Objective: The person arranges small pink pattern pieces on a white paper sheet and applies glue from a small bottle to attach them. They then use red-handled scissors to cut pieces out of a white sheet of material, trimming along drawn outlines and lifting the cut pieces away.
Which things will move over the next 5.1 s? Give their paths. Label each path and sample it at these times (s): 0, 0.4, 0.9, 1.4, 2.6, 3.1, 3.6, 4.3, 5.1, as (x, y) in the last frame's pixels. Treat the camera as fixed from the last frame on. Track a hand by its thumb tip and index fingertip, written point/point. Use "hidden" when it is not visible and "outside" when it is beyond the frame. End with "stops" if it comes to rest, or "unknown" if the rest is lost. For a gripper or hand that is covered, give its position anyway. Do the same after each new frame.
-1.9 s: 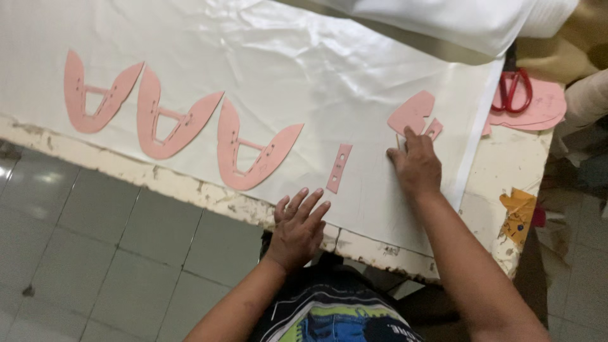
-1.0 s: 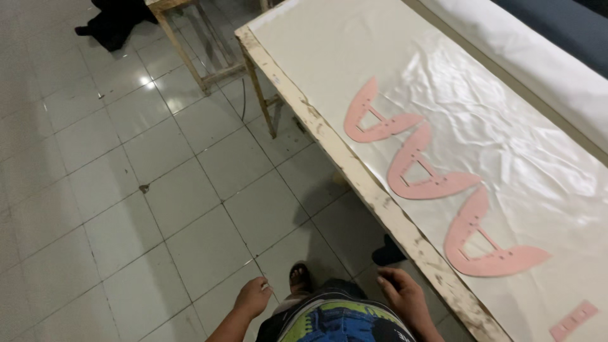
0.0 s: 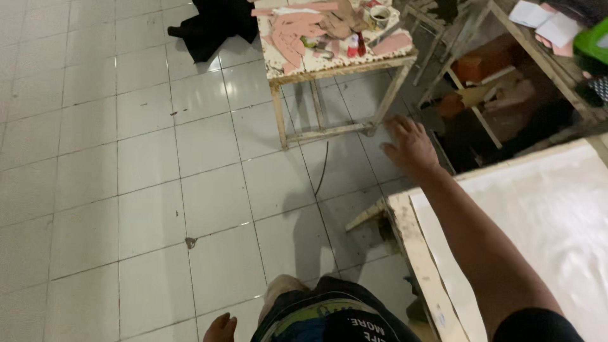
small bottle with red label and purple cap: (353, 46) (353, 46) (352, 56) (356, 44) (319, 301) outside outside outside hidden
stained white rag: (295, 11) (295, 11) (295, 11) outside (317, 341) outside outside hidden outside
left hand: (239, 306)/(229, 305) (230, 191)/(224, 192) (273, 48)/(275, 43) outside (350, 318)/(333, 334) outside outside outside unknown
right hand: (385, 147)/(385, 120) (345, 74)/(355, 54) (349, 63)/(357, 52) (354, 57)/(362, 52) outside outside outside outside outside

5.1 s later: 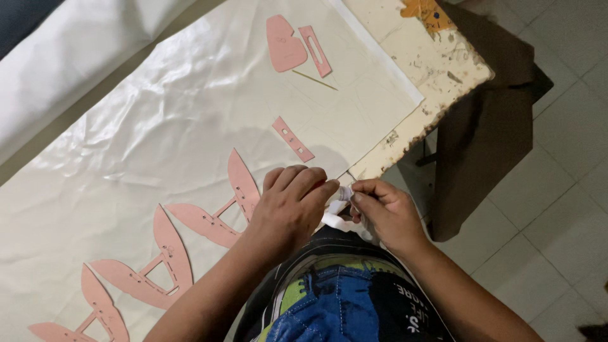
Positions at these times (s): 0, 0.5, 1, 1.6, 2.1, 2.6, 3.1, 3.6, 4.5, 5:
small bottle with red label and purple cap: (334, 195) (332, 183) (306, 181) (302, 183) (300, 184) (299, 186) (297, 186) stops
stained white rag: (342, 213) (343, 219) (408, 168) (401, 173) (399, 171) (395, 167) (383, 166) (377, 165) (383, 177) (384, 187)
left hand: (322, 206)/(334, 184) (326, 200)/(339, 182) (305, 191)/(306, 170) (299, 196)/(301, 171) (298, 197)/(300, 164) (300, 199)/(299, 171) (299, 199)/(299, 159) stops
right hand: (357, 196)/(349, 193) (351, 197)/(344, 193) (356, 158)/(358, 154) (346, 151)/(347, 150) (340, 148)/(340, 144) (337, 145)/(329, 138) (323, 144)/(317, 137) (315, 150)/(307, 142) (330, 175)/(320, 160) (337, 197)/(324, 180)

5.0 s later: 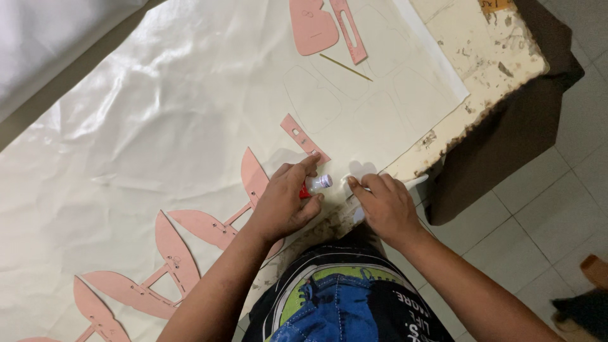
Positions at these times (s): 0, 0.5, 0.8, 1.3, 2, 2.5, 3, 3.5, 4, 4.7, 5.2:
small bottle with red label and purple cap: (314, 185) (312, 188) (312, 189) (312, 190) (312, 192) (311, 195) (283, 182) (190, 103) (196, 114) stops
stained white rag: (412, 183) (416, 184) (403, 190) (410, 186) (424, 182) (402, 177) (400, 149) outside stops
thin gold pen refill: (346, 66) (346, 66) (346, 66) (346, 66) (346, 66) (346, 66) (346, 66) (346, 66) (318, 71) (386, 126) (385, 127)
pink pattern strip with small holes: (304, 139) (304, 139) (304, 139) (304, 139) (304, 139) (304, 139) (304, 139) (304, 139) (304, 139) (344, 155) (345, 156)
left hand: (317, 198)/(316, 156) (317, 201)/(315, 160) (316, 202)/(315, 161) (314, 203)/(315, 162) (315, 204)/(315, 162) (313, 206)/(312, 166) (295, 193)/(280, 175) (204, 102)/(180, 95) (264, 153)/(235, 138) (351, 175)/(336, 151) (348, 175)/(335, 149)
right hand: (360, 195)/(346, 176) (372, 183)/(372, 180) (359, 188)/(358, 181) (370, 191)/(368, 183) (370, 161)/(362, 147) (336, 153)/(325, 139) (402, 94)/(387, 86) (348, 65)/(345, 54) (330, 76)/(326, 63) (393, 127)/(387, 123) (391, 125)/(385, 123)

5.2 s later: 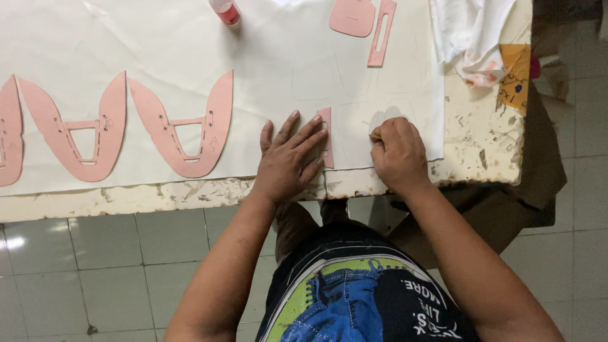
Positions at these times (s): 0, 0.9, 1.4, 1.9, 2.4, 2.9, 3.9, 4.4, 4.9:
thin gold pen refill: (375, 136) (372, 136) (372, 135) (373, 136) (372, 135) (383, 80) (341, 158) (340, 166) (343, 164)
pink pattern strip with small holes: (326, 138) (323, 139) (324, 137) (323, 137) (323, 136) (320, 135) (247, 128) stops
pink pattern strip with long slot: (382, 33) (382, 33) (382, 33) (382, 33) (382, 33) (376, 31) (321, 137) stops
left hand: (320, 161)/(324, 131) (321, 160)/(324, 133) (321, 160)/(324, 132) (321, 161)/(323, 131) (322, 160)/(322, 132) (322, 159)/(323, 128) (315, 158)/(313, 140) (317, 157)/(316, 131) (320, 164)/(317, 129)
right hand: (382, 143)/(378, 137) (382, 143)/(378, 137) (381, 143)/(378, 137) (381, 141)/(378, 136) (381, 141)/(378, 136) (381, 74)/(375, 54) (336, 141)/(333, 132) (331, 161)/(330, 132) (339, 157)/(329, 138)

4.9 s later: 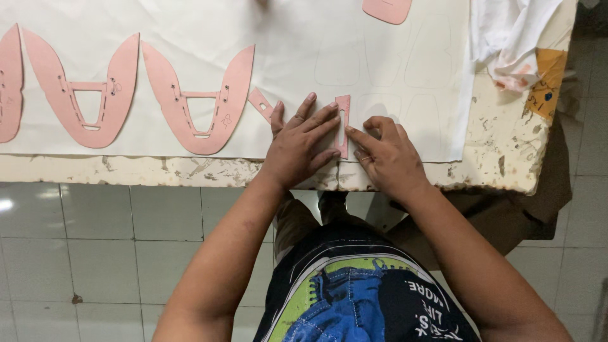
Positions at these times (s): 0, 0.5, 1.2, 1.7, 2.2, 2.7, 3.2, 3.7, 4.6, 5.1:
thin gold pen refill: (365, 159) (366, 161) (370, 158) (396, 120) (373, 89) (355, 94) (362, 102) (358, 160) (360, 159) (347, 145)
left hand: (336, 156)/(336, 120) (334, 152)/(336, 122) (335, 151)/(341, 122) (334, 151)/(340, 122) (337, 146)/(343, 116) (336, 146)/(344, 116) (337, 149)/(345, 120) (340, 143)/(345, 120) (337, 142)/(339, 130) (343, 161)/(342, 115)
right hand: (356, 152)/(348, 130) (355, 153)/(347, 133) (361, 151)/(357, 128) (383, 118)/(384, 117) (371, 89)/(366, 87) (351, 94)/(350, 90) (357, 105)/(359, 101) (360, 166)/(360, 160) (356, 159)/(355, 154) (342, 151)/(347, 148)

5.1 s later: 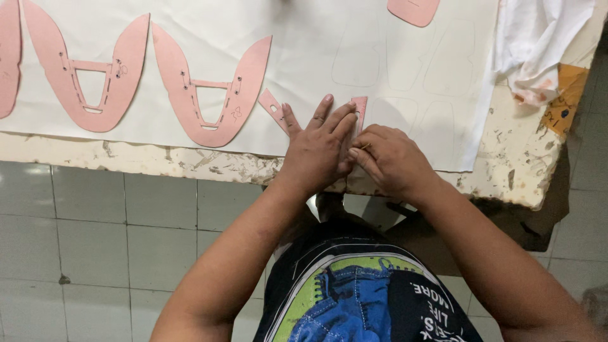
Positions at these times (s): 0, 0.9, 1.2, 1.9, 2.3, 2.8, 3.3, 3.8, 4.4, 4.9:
thin gold pen refill: (357, 147) (367, 111) (365, 100) (374, 107) (366, 145) (364, 129) (378, 112) (360, 158) hidden hidden
pink pattern strip with long slot: (356, 125) (356, 129) (356, 131) (356, 129) (355, 129) (355, 128) (355, 129) (339, 126) stops
left hand: (350, 163)/(353, 116) (353, 153)/(352, 125) (350, 153)/(351, 127) (356, 156)/(353, 113) (355, 156)/(352, 113) (355, 146)/(352, 112) (354, 156)/(353, 111) (337, 160)/(339, 121) stops
right hand: (352, 153)/(356, 151) (359, 115)/(362, 114) (357, 104)/(360, 101) (369, 110)/(372, 107) (362, 149)/(363, 145) (357, 133)/(361, 129) (376, 109)/(377, 111) (365, 160)/(348, 138) (362, 164)/(340, 140) (365, 163)/(342, 140)

